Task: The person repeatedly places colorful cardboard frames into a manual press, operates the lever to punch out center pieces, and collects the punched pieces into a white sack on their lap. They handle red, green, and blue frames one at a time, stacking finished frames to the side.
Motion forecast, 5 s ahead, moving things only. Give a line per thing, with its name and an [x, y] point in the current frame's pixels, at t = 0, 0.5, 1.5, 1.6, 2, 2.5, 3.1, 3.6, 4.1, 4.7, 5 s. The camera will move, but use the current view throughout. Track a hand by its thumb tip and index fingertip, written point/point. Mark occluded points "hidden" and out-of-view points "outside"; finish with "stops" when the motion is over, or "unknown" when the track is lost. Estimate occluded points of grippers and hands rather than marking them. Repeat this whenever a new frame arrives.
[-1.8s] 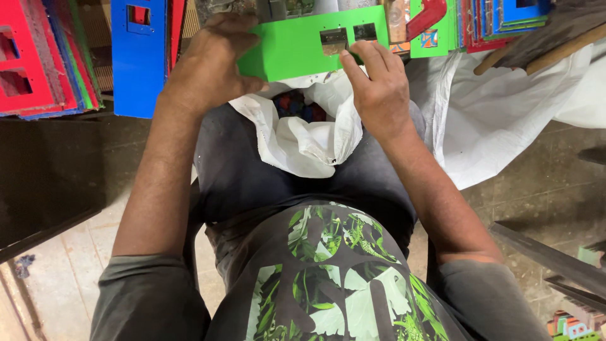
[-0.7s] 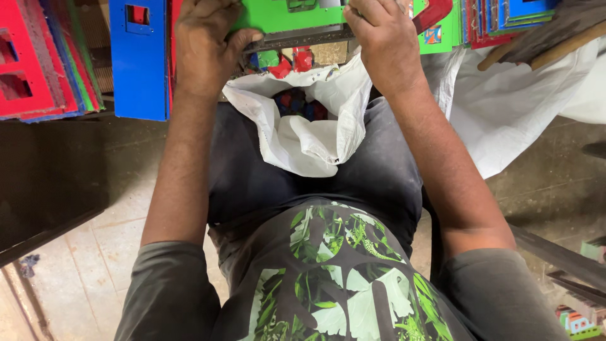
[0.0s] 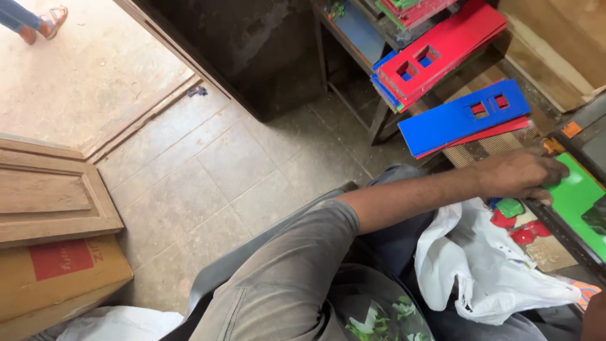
green cardboard frame: [580, 204] [580, 178] [572, 166] [572, 165] [511, 216] outside outside outside stops
blue cardboard frame: [462, 117] [462, 117] [462, 117] [462, 117] [462, 117] [461, 71] [487, 126] [605, 227] outside outside outside
left hand: [546, 201]/[552, 181] [535, 159]/[544, 137] [542, 129]/[532, 126] [539, 128]/[529, 126] [480, 186]/[471, 181] [413, 106]/[412, 69] [404, 150]/[420, 107] [495, 192]/[549, 169] [505, 186]/[562, 165] [495, 171]/[527, 148] [509, 160]/[534, 146]
right hand: [562, 256]/[568, 256] outside outside outside [535, 290]/[552, 278] outside outside [568, 260]/[593, 246] [586, 254]/[605, 236] [594, 251]/outside [602, 245]/outside

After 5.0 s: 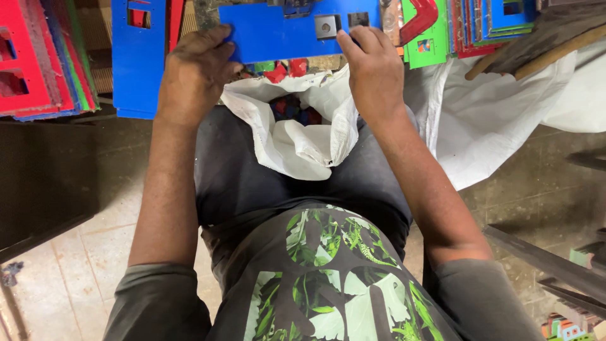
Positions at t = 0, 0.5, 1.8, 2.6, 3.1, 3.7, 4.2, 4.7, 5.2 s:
blue cardboard frame: [298, 31] [294, 22] [288, 21] [286, 23] [303, 36] [438, 46] [438, 27] [439, 40] [439, 40]
blue cardboard frame: [138, 55] [138, 55] [138, 55] [138, 55] [138, 55] [134, 38] [127, 58] [224, 114] [303, 63]
left hand: [240, 70]/[233, 45] [238, 45]/[236, 25] [238, 37]/[234, 15] [237, 37]/[231, 16] [241, 70]/[238, 51] [166, 101]/[121, 86] [157, 133]/[111, 121] [189, 184]/[160, 132] [250, 109]/[248, 54]
right hand: [354, 55]/[343, 36] [362, 33]/[343, 12] [357, 28]/[340, 15] [355, 27]/[337, 15] [357, 60]/[340, 49] [425, 94]/[436, 78] [390, 26]/[392, 18] outside [346, 83]/[337, 67]

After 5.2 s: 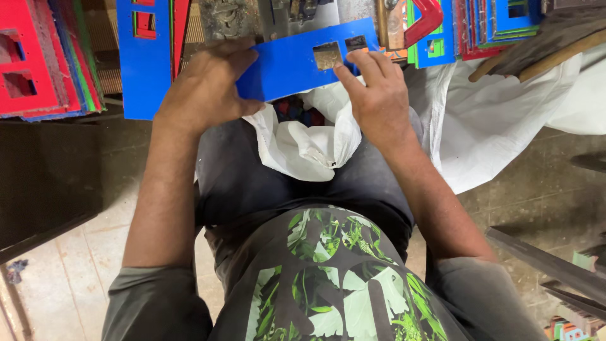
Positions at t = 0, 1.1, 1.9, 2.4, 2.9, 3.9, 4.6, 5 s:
blue cardboard frame: [305, 61] [301, 24] [308, 22] [305, 25] [305, 25] [296, 30] [441, 39] [437, 20]
blue cardboard frame: [147, 57] [147, 57] [147, 57] [147, 57] [147, 57] [147, 57] [141, 43] [135, 83]
left hand: [253, 106]/[252, 53] [260, 45]/[253, 20] [261, 43]/[253, 17] [261, 42]/[250, 18] [263, 41]/[252, 18] [260, 52]/[244, 27] [163, 106]/[127, 98] [155, 145]/[127, 143]
right hand: [347, 80]/[337, 64] [362, 36]/[350, 24] [353, 41]/[352, 16] [354, 35]/[348, 15] [357, 33]/[344, 18] [356, 45]/[339, 27] [413, 71]/[423, 67] [423, 25]/[437, 21]

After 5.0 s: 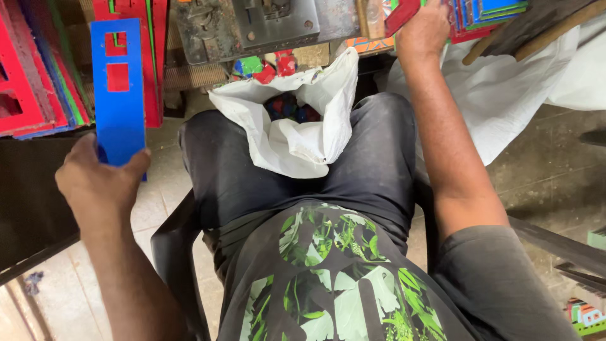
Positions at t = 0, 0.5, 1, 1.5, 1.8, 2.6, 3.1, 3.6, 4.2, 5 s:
blue cardboard frame: [426, 3] [420, 21] [420, 21] [420, 21] [420, 21] [420, 21] [420, 21] [421, 28] [418, 24] [439, 29]
blue cardboard frame: [119, 93] [276, 79] [287, 53] [285, 46] [285, 43] [274, 17] [278, 16] [278, 14] [277, 13] [297, 16]
left hand: [145, 154]/[117, 154] [233, 131]/[220, 83] [245, 91]/[240, 51] [233, 93]/[215, 58] [233, 93]/[215, 60] [229, 47]/[215, 20] [225, 44]/[213, 21] [223, 46]/[212, 22] [226, 45]/[213, 22] [236, 26]/outside
right hand: [412, 9]/[427, 3] [322, 119]/[324, 89] [335, 71]/[319, 56] [332, 67]/[325, 49] [333, 64]/[325, 46] [336, 29]/[327, 10] [438, 52]/[429, 62] [421, 44]/[411, 45] [397, 31]/[427, 9] outside

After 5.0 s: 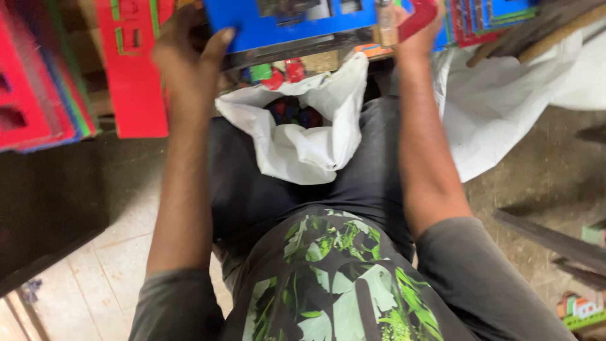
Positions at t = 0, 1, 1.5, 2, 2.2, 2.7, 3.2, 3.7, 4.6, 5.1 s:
blue cardboard frame: [438, 33] [415, 41] [415, 41] hidden hidden hidden hidden hidden hidden hidden
blue cardboard frame: [292, 23] [349, 113] [459, 62] [419, 2] [433, 11] [415, 27] stops
red cardboard frame: [134, 64] [134, 64] [108, 55] [105, 51] [104, 52] [242, 113] [276, 74] [285, 82] [282, 63] [277, 63]
left hand: [229, 33]/[199, 1] [155, 93]/[136, 78] [131, 106]/[90, 96] [138, 107]/[97, 96] [142, 103]/[94, 90] [216, 165]/[193, 123] [257, 108]/[247, 65] [233, 125]/[206, 71] [237, 108]/[211, 65] [233, 105]/[209, 67]
right hand: outside [375, 167]/[383, 134] [444, 115]/[467, 95] [396, 18]/[414, 14] [400, 14]/[411, 5] [398, 91]/[399, 75] [331, 88]/[318, 72] [337, 99]/[330, 85] [339, 84]/[333, 68] [342, 81]/[339, 66]

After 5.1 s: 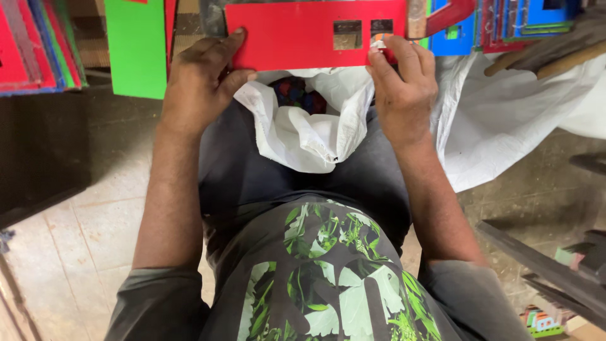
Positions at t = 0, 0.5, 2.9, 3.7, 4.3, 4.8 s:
red cardboard frame: [314, 35] [303, 36] outside [303, 9] [302, 37] [499, 102]
green cardboard frame: [136, 43] [136, 43] [136, 43] [136, 43] [136, 43] [144, 25]
right hand: [370, 67]/[372, 51] [368, 61]/[363, 49] [373, 33]/[359, 11] [365, 31]/[358, 1] [362, 75]/[354, 55] [478, 158]/[502, 130]

